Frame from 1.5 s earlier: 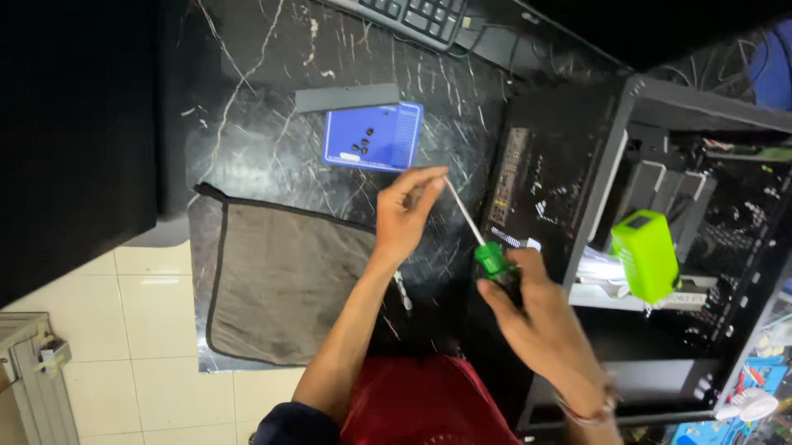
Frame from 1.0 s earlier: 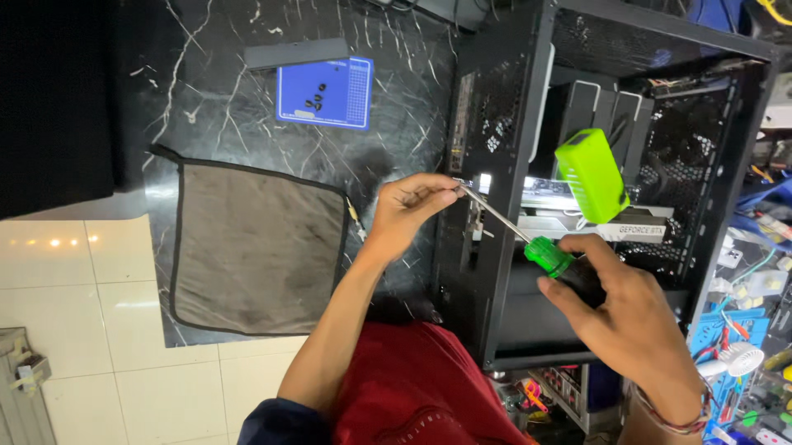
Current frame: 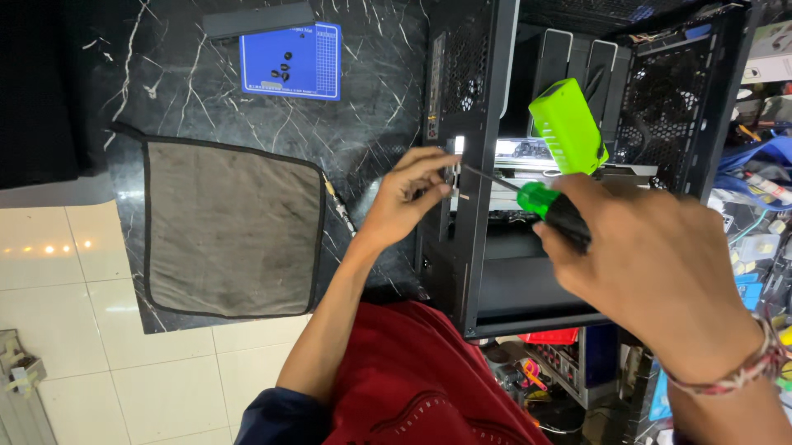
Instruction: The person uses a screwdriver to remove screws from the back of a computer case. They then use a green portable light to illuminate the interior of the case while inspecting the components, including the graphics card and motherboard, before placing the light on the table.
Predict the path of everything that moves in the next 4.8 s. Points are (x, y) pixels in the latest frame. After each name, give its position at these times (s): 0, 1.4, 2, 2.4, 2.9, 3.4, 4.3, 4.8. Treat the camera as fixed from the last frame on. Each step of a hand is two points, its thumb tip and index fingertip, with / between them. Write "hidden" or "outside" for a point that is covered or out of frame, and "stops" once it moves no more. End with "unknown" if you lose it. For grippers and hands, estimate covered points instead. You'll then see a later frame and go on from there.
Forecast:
green-handled screwdriver: (535, 198) (495, 180) (490, 174) (486, 167) (482, 187) (492, 189) (489, 180) (484, 182)
left hand: (447, 189)/(458, 159) (434, 187)/(445, 161) (466, 192)/(465, 161) (476, 183)/(503, 143) (493, 202)/(495, 178) (500, 203)/(519, 163) (429, 200)/(441, 159) (426, 194)/(443, 163)
right hand: (550, 235)/(580, 209) (510, 203)/(539, 179) (493, 170)/(564, 195) (502, 188)/(550, 148) (487, 189)/(589, 244) (512, 221)/(531, 172) (534, 213)/(536, 173) (487, 181)/(565, 223)

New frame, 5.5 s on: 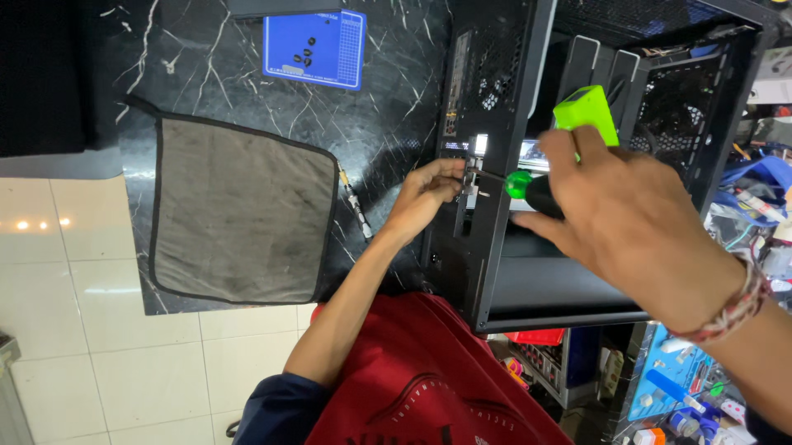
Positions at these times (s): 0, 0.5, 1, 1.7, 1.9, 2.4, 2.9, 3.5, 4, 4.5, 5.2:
green-handled screwdriver: (519, 185) (509, 182) (515, 184) (527, 190) (520, 195) (511, 199) (510, 198) (423, 164) (386, 171) (381, 129) (381, 129)
lime green portable light: (587, 116) (587, 116) (587, 116) (587, 116) (587, 116) (587, 116) (587, 116) (587, 116) (587, 116) (587, 116) (691, 105)
left hand: (445, 193)/(468, 166) (445, 195)/(467, 166) (441, 195)/(466, 166) (443, 197)/(465, 164) (442, 192)/(464, 170) (445, 192)/(465, 171) (446, 197)/(465, 174) (410, 154)/(432, 143) (403, 181)/(385, 164) (416, 169)/(424, 165) (630, 169)/(636, 156)
right hand: (520, 218)/(558, 151) (519, 173)/(562, 197) (536, 235)/(531, 165) (547, 221)/(563, 179) (543, 224)/(553, 186) (547, 230)/(537, 197) (543, 224)/(539, 195) (411, 201)/(439, 182) (396, 191)/(409, 197) (442, 185)/(449, 160) (674, 130)/(738, 79)

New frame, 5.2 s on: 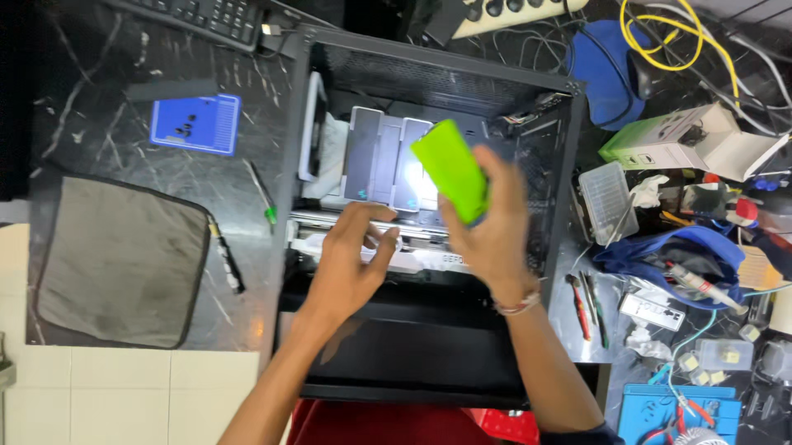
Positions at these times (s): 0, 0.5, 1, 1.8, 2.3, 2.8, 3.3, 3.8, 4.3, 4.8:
lime green portable light: (452, 171) (519, 142) (500, 136) (469, 97) (493, 84) (483, 83) (478, 88) (471, 95) (451, 81) (424, 92)
left hand: (391, 231)/(394, 219) (446, 136)/(448, 127) (391, 106)/(397, 99) (308, 63)/(316, 57) (416, 98)/(419, 78) (434, 125)/(416, 90) (436, 119)/(414, 83) (456, 143)/(424, 79) (440, 122)/(410, 75) (414, 108)/(382, 69)
right hand: (439, 194)/(478, 146) (506, 160)/(541, 123) (484, 161)/(523, 111) (470, 128)/(499, 71) (504, 94)/(518, 59) (517, 54)/(491, 64) (507, 42)/(481, 63) (500, 39)/(468, 71) (513, 29)/(474, 36) (527, 59)/(493, 76)

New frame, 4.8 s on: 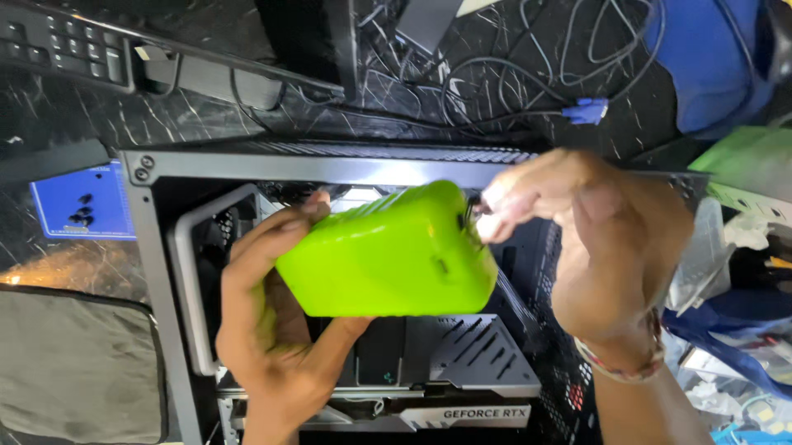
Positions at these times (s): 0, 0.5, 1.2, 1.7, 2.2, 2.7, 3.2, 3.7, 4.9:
lime green portable light: (387, 253) (249, 266) (176, 237) (146, 236) (175, 250) (260, 423) outside outside (86, 303)
left hand: (367, 303)/(297, 231) (226, 341)/(135, 246) (190, 314)/(87, 235) (168, 316)/(65, 233) (188, 314)/(96, 238) outside outside outside (101, 340)/(98, 299)
right hand: (598, 190)/(522, 207) (480, 233)/(457, 220) (397, 240)/(373, 223) (491, 180)/(455, 162) (435, 241)/(396, 206) (343, 439)/(324, 321) outside outside/(14, 346) (168, 297)/(166, 288)

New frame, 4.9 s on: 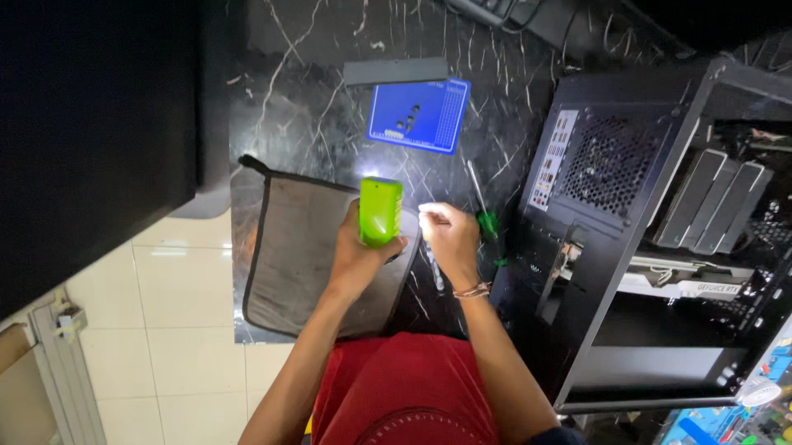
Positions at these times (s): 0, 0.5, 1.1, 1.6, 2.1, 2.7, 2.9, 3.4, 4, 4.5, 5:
lime green portable light: (380, 210) (389, 236) (396, 237) (437, 236) (455, 247) (469, 254) (475, 260) (480, 264) (514, 272) (629, 287) (702, 263)
slim black precision screwdriver with yellowish tip: (433, 263) (427, 232) (447, 248) (481, 303) (491, 294) (501, 300) (504, 301) (508, 304) (552, 342) (681, 353) outside
left hand: (402, 241)/(383, 209) (411, 270)/(391, 230) (421, 273)/(400, 230) (451, 274)/(475, 255) (487, 277)/(489, 272) (493, 286)/(500, 280) (502, 290)/(504, 283) (504, 296)/(509, 288) (545, 325)/(552, 289) (631, 324)/(686, 299) (716, 287)/(746, 239)
right hand: (421, 216)/(420, 208) (419, 224)/(427, 208) (445, 232)/(444, 229) (475, 266)/(476, 256) (487, 286)/(487, 270) (493, 296)/(493, 280) (495, 298)/(496, 283) (496, 302)/(498, 289) (534, 323)/(542, 296) (671, 333)/(673, 288) outside

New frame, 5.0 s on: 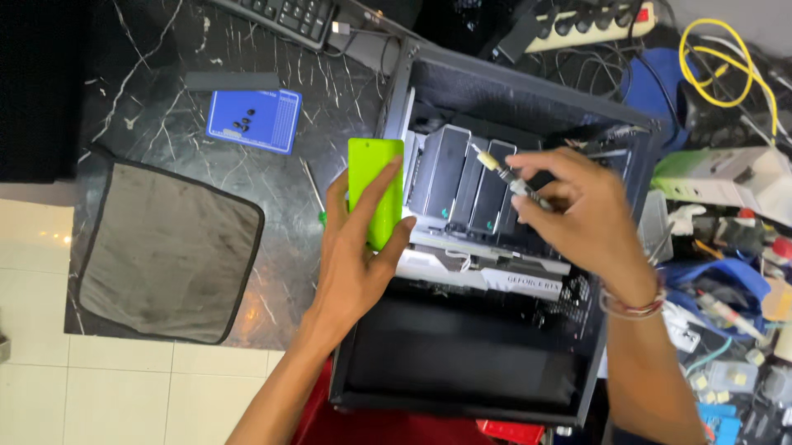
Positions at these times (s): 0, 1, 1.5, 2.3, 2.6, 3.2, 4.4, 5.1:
lime green portable light: (375, 189) (422, 133) (402, 129) (405, 126) (406, 125) (407, 124) (429, 119) (451, 128)
slim black precision screwdriver with yellowish tip: (520, 185) (451, 110) (461, 116) (462, 130) (465, 124) (467, 126) (564, 181) (566, 192)
left hand: (409, 222)/(399, 162) (444, 162)/(389, 112) (435, 154)/(368, 113) (433, 154)/(375, 109) (433, 154)/(376, 108) (433, 154)/(377, 107) (474, 152)/(467, 132) (478, 164)/(482, 157)
right hand: (527, 202)/(515, 159) (460, 119)/(446, 104) (454, 120)/(449, 107) (454, 142)/(465, 141) (453, 129)/(445, 117) (455, 128)/(447, 125) (599, 187)/(594, 202) (607, 188)/(600, 201)

